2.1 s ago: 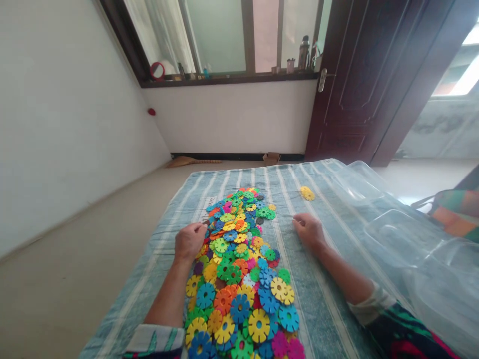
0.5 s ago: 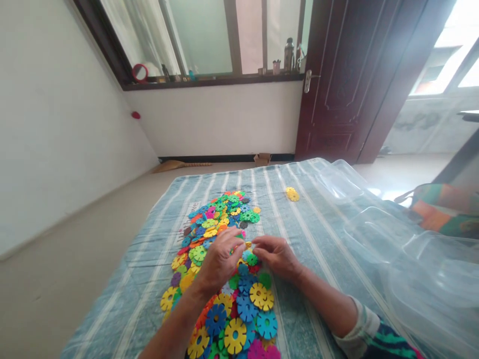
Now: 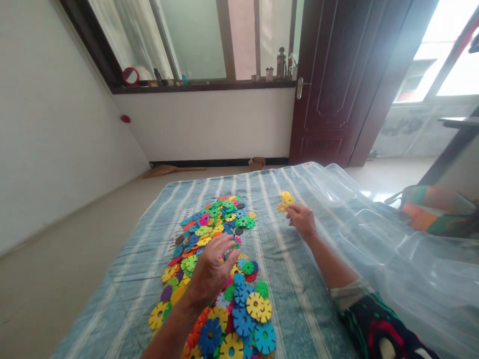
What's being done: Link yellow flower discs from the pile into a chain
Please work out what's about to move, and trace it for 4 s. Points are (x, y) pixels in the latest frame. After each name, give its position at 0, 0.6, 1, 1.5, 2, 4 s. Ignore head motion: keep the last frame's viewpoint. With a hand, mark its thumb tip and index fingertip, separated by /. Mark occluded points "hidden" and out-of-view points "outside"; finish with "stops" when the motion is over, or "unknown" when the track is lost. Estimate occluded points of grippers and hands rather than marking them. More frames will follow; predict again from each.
large yellow flower disc: (283, 207) (290, 202) stops
right hand: (286, 209)/(284, 213) (296, 201)/(292, 203) (294, 202)/(294, 201) (289, 205)/(293, 206) (290, 204)/(295, 201) (271, 246)/(268, 249)

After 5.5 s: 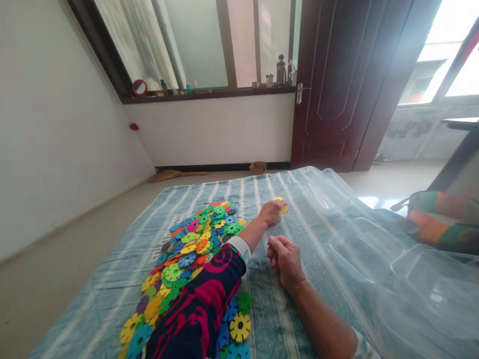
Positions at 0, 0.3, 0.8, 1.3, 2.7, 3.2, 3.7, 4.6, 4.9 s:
right hand: (270, 237)/(270, 248) (268, 237)/(267, 249) (265, 238)/(265, 252) (264, 239)/(265, 253) (263, 246)/(266, 260) (263, 248)/(267, 263) stops

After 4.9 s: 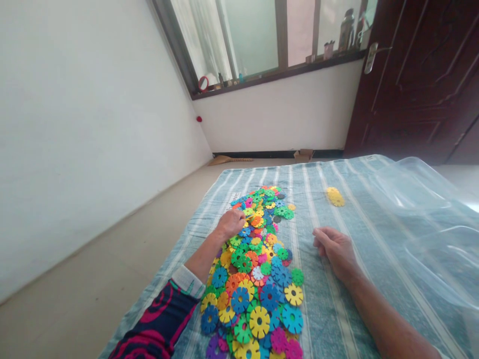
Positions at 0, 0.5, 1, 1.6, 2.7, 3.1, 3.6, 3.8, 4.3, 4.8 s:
small yellow flower disc: (291, 206) (291, 206) (291, 206) (291, 206) (295, 203) (297, 202) (306, 201) (307, 200) (313, 197) (324, 189)
left hand: (242, 221)/(245, 224) (238, 214)/(238, 221) (239, 211)/(239, 219) (249, 208)/(247, 217) (292, 206)/(289, 206) (295, 206)/(293, 203) (303, 206)/(302, 201) (303, 207)/(303, 204) (308, 202)/(308, 199) (319, 194)/(319, 190)

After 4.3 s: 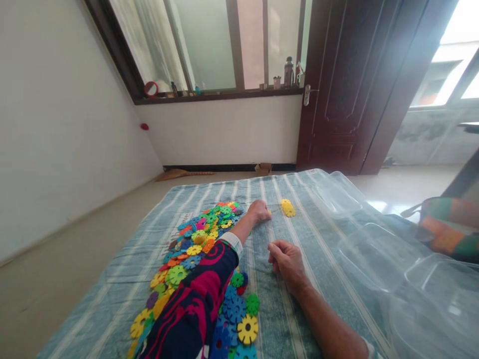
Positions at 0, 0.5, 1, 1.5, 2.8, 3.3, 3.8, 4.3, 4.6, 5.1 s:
small yellow flower disc: (269, 215) (279, 206) stops
left hand: (267, 220)/(267, 217) (277, 210)/(276, 206) (277, 210)/(277, 207) (264, 210)/(265, 205) (224, 213)/(228, 210) (229, 217)/(231, 214) (207, 249)/(214, 240) (196, 246)/(200, 245) (201, 241)/(201, 240) (200, 242)/(200, 242)
right hand: (269, 244)/(270, 256) (268, 245)/(269, 257) (267, 245)/(268, 258) (268, 245)/(270, 258) (266, 249)/(270, 263) stops

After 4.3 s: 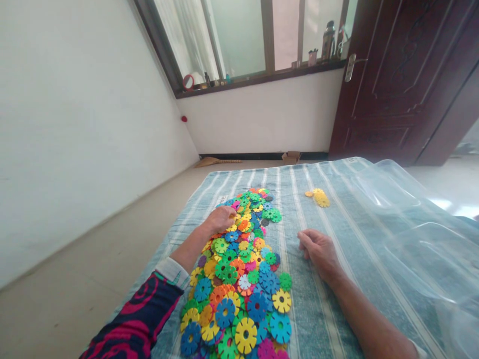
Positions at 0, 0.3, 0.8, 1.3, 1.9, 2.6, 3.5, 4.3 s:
small yellow flower disc: hidden hidden hidden hidden (290, 214) (299, 203) (309, 191) (309, 189)
left hand: (231, 221)/(234, 221) (235, 218)/(235, 216) (234, 218)/(234, 219) (249, 210)/(252, 215) (289, 215)/(289, 216) (295, 206)/(295, 206) (307, 192)/(306, 192) (303, 193)/(305, 191)
right hand: (298, 233)/(302, 247) (298, 233)/(301, 246) (298, 233)/(301, 246) (298, 232)/(301, 246) (297, 231)/(300, 243) (297, 230)/(298, 241) stops

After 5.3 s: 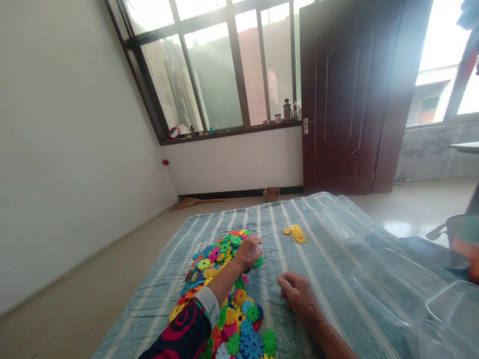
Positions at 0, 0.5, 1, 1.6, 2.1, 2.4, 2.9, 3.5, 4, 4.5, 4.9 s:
small yellow flower disc: (240, 296) (240, 296) (240, 296) (240, 296) (240, 296) (240, 296) (240, 296) (240, 296) (246, 298) (267, 257) (287, 233)
left hand: (259, 250)/(261, 248) (235, 265)/(237, 263) (224, 267)/(227, 269) (229, 306)/(225, 307) (222, 307)/(222, 307) (225, 305)/(223, 308) (246, 294)/(244, 300) (243, 305)/(250, 294) (242, 304)/(240, 305) (264, 262)/(264, 264) (285, 236)/(285, 235)

